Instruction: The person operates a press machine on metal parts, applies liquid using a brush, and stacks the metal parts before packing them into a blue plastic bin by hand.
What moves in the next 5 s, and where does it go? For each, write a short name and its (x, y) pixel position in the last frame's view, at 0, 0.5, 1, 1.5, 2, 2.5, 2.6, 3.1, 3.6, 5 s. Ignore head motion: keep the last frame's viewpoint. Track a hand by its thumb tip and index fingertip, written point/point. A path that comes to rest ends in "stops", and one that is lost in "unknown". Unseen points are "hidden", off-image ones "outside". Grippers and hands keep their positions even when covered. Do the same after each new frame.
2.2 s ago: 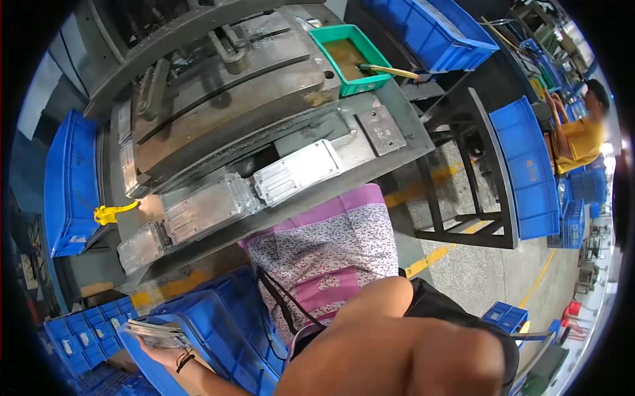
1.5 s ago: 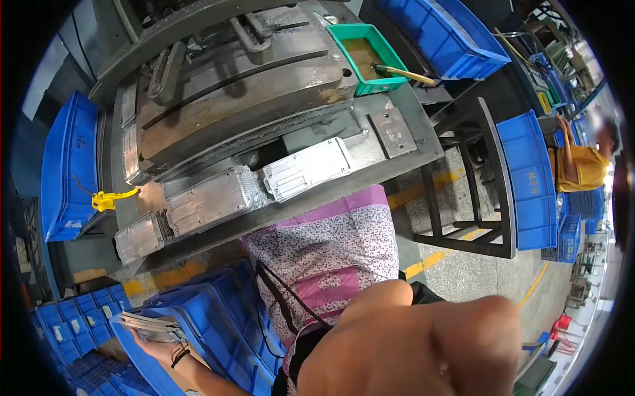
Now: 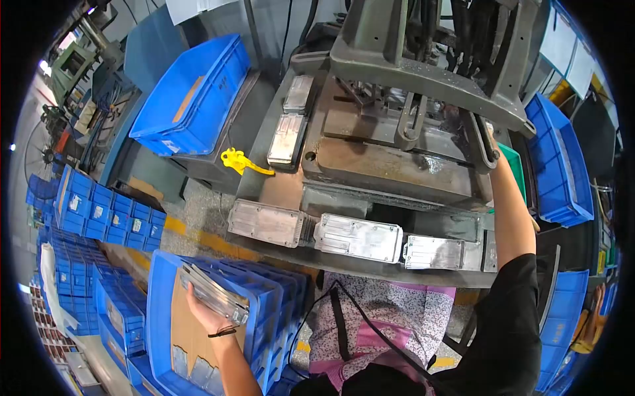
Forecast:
bunch of silver metal plates: (214, 293) (215, 293) (210, 304) (344, 289) (358, 285) (370, 302) (369, 300) (225, 296) stops
silver metal plate: hidden hidden (499, 172) (431, 250) stops
silver metal plate: hidden hidden hidden hidden (352, 260) (372, 265) (398, 250) (495, 149) (492, 135) hidden
left hand: (188, 285)/(195, 272) (188, 284)/(197, 271) (187, 291)/(199, 275) (305, 276)/(321, 257) (330, 286)/(350, 259) (337, 283)/(356, 260) (335, 283)/(353, 266) (196, 289)/(208, 272) stops
right hand: (461, 122)/(462, 111) (468, 133)/(470, 120) (509, 199)/(517, 162) (455, 277)/(461, 247) (387, 332)/(405, 292) (407, 319)/(423, 281) (429, 303)/(445, 267) (494, 161)/(503, 149) (492, 147)/(490, 124) (480, 149)/(481, 128)

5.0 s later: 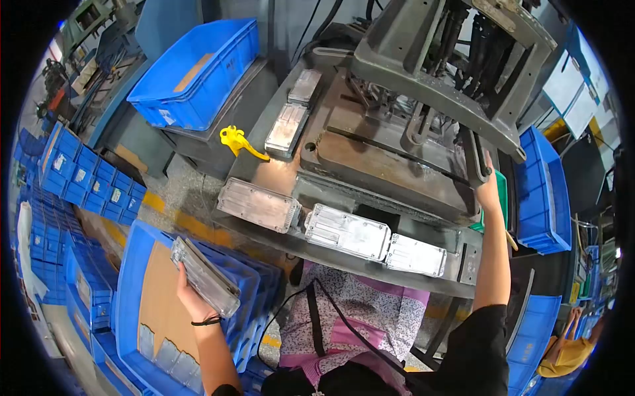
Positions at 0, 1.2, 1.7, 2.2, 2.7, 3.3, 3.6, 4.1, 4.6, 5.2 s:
bunch of silver metal plates: (205, 277) (324, 285) (327, 285) (330, 286) (324, 290) (281, 373) (264, 368) (237, 336) (204, 362) (335, 260)
silver metal plate: hidden hidden hidden (325, 272) (317, 277) hidden hidden hidden hidden (412, 253)
left hand: (180, 263)/(193, 252) (293, 273)/(327, 246) (300, 279)/(323, 252) (266, 277)/(321, 246) (273, 278)/(313, 249) outside/(188, 389) outside outside outside (261, 235)/(312, 209)
right hand: (472, 166)/(476, 147) (370, 304)/(365, 286) (345, 325)/(365, 287) (355, 320)/(366, 289) (343, 328)/(365, 284) (469, 163)/(473, 150) (464, 142)/(464, 121) (459, 135)/(461, 118) (477, 158)/(479, 134) (427, 273)/(430, 241)

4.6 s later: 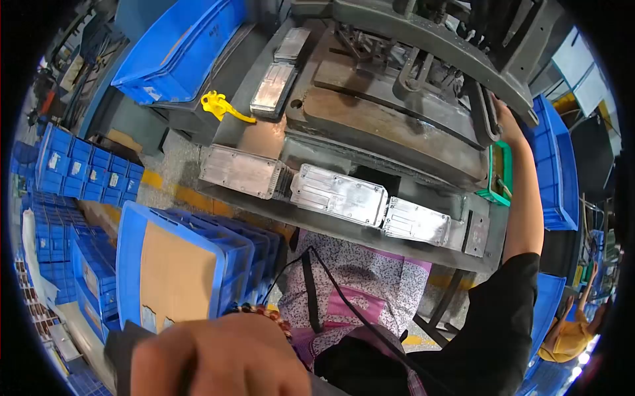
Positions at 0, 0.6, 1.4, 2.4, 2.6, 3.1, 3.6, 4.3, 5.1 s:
bunch of silver metal plates: (127, 358) (318, 229) (198, 239) stops
silver metal plate: hidden (318, 228) (476, 163) hidden hidden hidden hidden hidden hidden
wooden-handled brush: (518, 208) (518, 208) (518, 208) (518, 208) (518, 208) (516, 194) (517, 177) (515, 170) (514, 167)
left hand: outside (230, 204)/(289, 171) (139, 229)/(173, 201) (158, 223)/(170, 203) (158, 224)/(170, 205) (159, 225)/(173, 203) stops
right hand: (484, 118)/(485, 94) (428, 243)/(432, 206) (490, 191)/(503, 171) (484, 118)/(488, 104) (463, 106)/(468, 90) (520, 200)/(532, 188) (522, 165)/(519, 173) (517, 168)/(520, 170) (519, 164)/(519, 163)

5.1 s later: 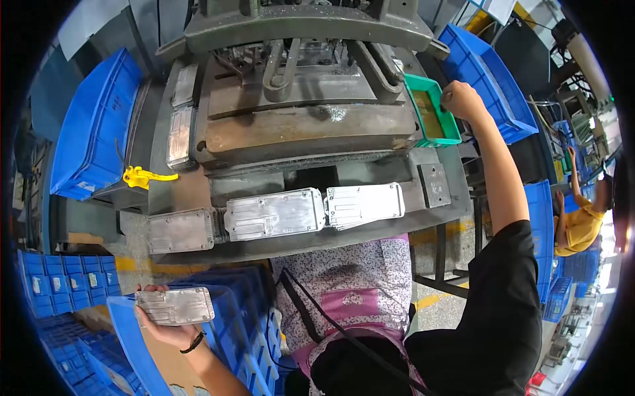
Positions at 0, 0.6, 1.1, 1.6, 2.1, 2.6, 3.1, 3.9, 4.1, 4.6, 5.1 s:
bunch of silver metal plates: (175, 306) (175, 306) (174, 306) (173, 305) (174, 306) (174, 305) (174, 305) (174, 304) (173, 304) (174, 303) (256, 370)
wooden-handled brush: (443, 105) (441, 102) (426, 87) (370, 68) (370, 67) (372, 68) (367, 67) (367, 64) (367, 67) (433, 84) (451, 140)
left hand: (137, 309)/(140, 284) (136, 309)/(138, 284) (136, 309)/(138, 285) (136, 308)/(137, 284) (136, 308)/(138, 284) (136, 308)/(137, 284) (136, 307)/(138, 283) (136, 307)/(137, 284) (136, 307)/(137, 283) (136, 306)/(136, 284) outside/(171, 384)
right hand: (448, 99)/(448, 98) (444, 98)/(445, 95) (411, 82)/(403, 75) (393, 84)/(387, 76) (389, 72)/(382, 64) (397, 70)/(387, 64) (401, 68)/(387, 61) (386, 68)/(378, 57) (384, 68)/(380, 56) (433, 81)/(426, 79) (502, 157)/(485, 149)

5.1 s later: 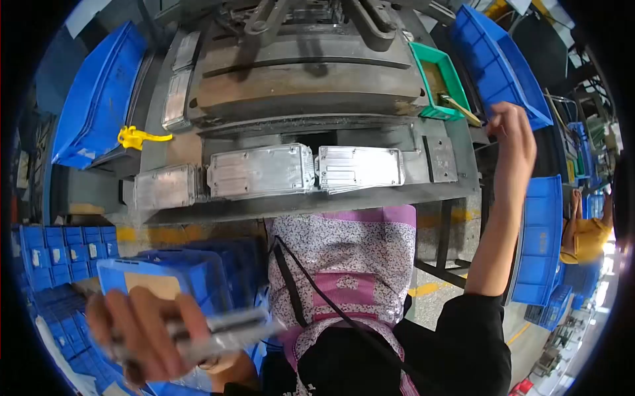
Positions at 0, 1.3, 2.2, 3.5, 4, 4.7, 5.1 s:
bunch of silver metal plates: (203, 337) outside outside (273, 370) (165, 279) (156, 268) (157, 269)
right hand: (517, 120)/(497, 112) (533, 332)/(509, 331) (517, 307)/(492, 310) (501, 199)/(478, 213) (404, 45)/(394, 28) (368, 10)/(363, 7) (368, 29)/(366, 13)

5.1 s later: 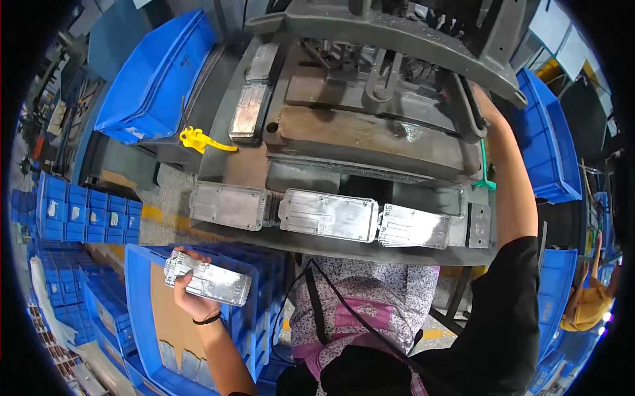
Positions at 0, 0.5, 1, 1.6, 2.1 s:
bunch of silver metal plates: (207, 278) (208, 279) (225, 296) (303, 293) (312, 287)
silver metal plate: hidden (491, 140) (414, 233) (413, 231) (419, 244)
left hand: (188, 277)/(182, 247) (187, 277)/(182, 246) (198, 294)/(192, 259) (268, 282)/(278, 242) (274, 267)/(290, 232)
right hand: (445, 94)/(445, 75) (488, 156)/(487, 116) (427, 253)/(422, 217) (416, 250)/(412, 214) (405, 262)/(416, 221)

